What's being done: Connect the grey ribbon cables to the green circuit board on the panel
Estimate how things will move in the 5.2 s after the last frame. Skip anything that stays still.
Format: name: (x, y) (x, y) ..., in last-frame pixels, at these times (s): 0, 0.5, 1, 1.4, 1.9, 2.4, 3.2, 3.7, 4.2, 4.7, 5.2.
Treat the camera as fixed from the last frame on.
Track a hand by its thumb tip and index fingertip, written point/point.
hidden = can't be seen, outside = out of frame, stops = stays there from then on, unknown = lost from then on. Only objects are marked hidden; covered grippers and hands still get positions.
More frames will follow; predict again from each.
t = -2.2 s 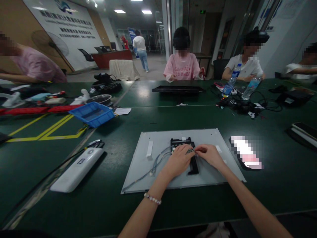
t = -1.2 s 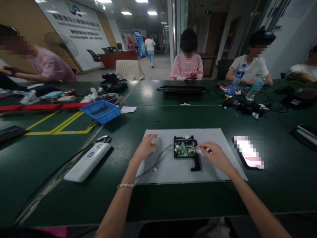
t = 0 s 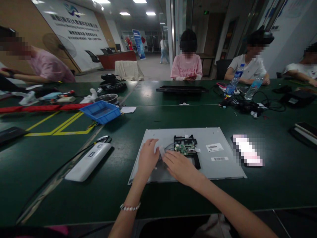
long white tape strip: (161, 152) (162, 150) (163, 152) (162, 149) (158, 143) stops
short white tape strip: (198, 151) (198, 151) (198, 149) (199, 148) (204, 148) stops
small white tape square: (187, 136) (187, 136) (187, 136) (187, 136) (187, 136) (189, 134) (192, 132) stops
left hand: (158, 148)/(160, 141) (162, 158)/(165, 150) (164, 157)/(165, 151) (162, 160)/(168, 155) (158, 151)/(161, 151) (188, 137)/(187, 139) (187, 131)/(189, 129) (180, 156)/(179, 133) (179, 157)/(179, 134) stops
right hand: (168, 167)/(162, 159) (163, 192)/(163, 166) (203, 151)/(198, 146) (200, 152)/(197, 145) (207, 147)/(206, 145) (205, 145)/(202, 143) (205, 144)/(202, 141) (204, 147)/(200, 144) stops

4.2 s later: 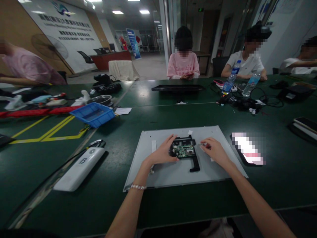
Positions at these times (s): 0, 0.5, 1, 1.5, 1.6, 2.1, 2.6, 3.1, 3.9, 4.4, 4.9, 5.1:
small white tape square: (190, 132) (190, 132) (190, 132) (190, 132) (190, 132) (190, 132) (190, 132) (190, 132) (194, 135) (197, 137) stops
right hand: (203, 147)/(200, 144) (204, 149)/(199, 145) (203, 148)/(200, 144) (203, 148)/(200, 143) (203, 148)/(199, 143) (202, 148)/(199, 142) (202, 148)/(198, 142) (201, 147)/(198, 142) (193, 134)/(191, 136) (204, 141)/(198, 138) (203, 149)/(200, 147) (203, 149)/(202, 147)

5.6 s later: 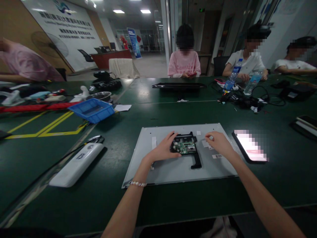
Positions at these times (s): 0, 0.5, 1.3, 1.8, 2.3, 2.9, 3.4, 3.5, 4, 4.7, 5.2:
short white tape strip: (205, 143) (205, 143) (204, 143) (204, 145) (204, 145) hidden hidden hidden (204, 145) (200, 144) (197, 146)
small white tape square: (199, 133) (198, 132) (200, 134) (200, 134) (199, 134) (187, 133) stops
right hand: (207, 139)/(205, 139) (200, 134)/(200, 135) (205, 141)/(202, 139) (206, 141)/(204, 141) (202, 136)/(200, 136) (189, 134)/(188, 134) (188, 134)/(188, 136) (189, 133)/(188, 135) (206, 145)/(205, 142) (203, 144)/(199, 138) (200, 146)/(197, 138)

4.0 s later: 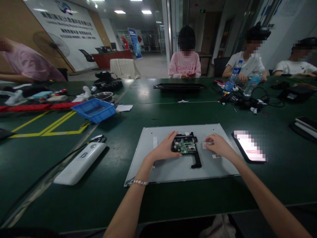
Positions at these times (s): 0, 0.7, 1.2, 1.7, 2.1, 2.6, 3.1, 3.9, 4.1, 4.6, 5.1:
short white tape strip: (205, 145) (200, 144) (197, 146) (197, 146) (198, 146) (202, 146) (205, 144) (204, 143) (205, 143) (205, 146) (206, 147)
left hand: (180, 156)/(178, 132) (183, 154)/(184, 132) (194, 151)/(199, 148) (194, 151)/(198, 148) (194, 151)/(199, 146) (189, 143)/(192, 137) (188, 133)/(187, 136) (187, 133)/(188, 123) (182, 148)/(180, 127) (181, 157)/(181, 132) (180, 157)/(181, 132)
right hand: (206, 145)/(206, 142) (203, 144)/(199, 139) (200, 146)/(197, 138) (202, 148)/(198, 147) (203, 146)/(199, 144) (205, 145)/(203, 145) (208, 143)/(206, 143) (208, 143)/(205, 139) (208, 144)/(204, 139) (206, 147)/(203, 143) (208, 145)/(205, 145)

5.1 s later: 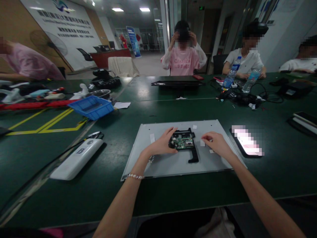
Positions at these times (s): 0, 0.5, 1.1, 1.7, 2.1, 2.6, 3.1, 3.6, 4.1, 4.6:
small white tape square: (195, 127) (195, 127) (195, 127) (189, 129) (186, 130) stops
right hand: (204, 140)/(202, 141) (204, 141)/(201, 139) (201, 136)/(198, 131) unknown

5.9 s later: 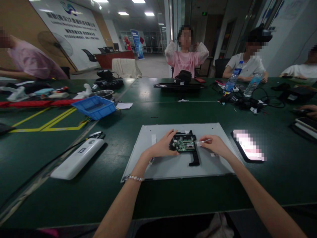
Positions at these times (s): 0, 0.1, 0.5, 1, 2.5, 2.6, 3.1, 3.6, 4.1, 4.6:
left hand: (178, 155)/(177, 130) (178, 155)/(177, 130) (177, 137)/(178, 123) (191, 152)/(194, 146) (194, 150)/(197, 144) (193, 150)/(197, 145) (193, 150)/(195, 146) (193, 150)/(195, 146) (193, 150)/(195, 146) (190, 146)/(193, 143)

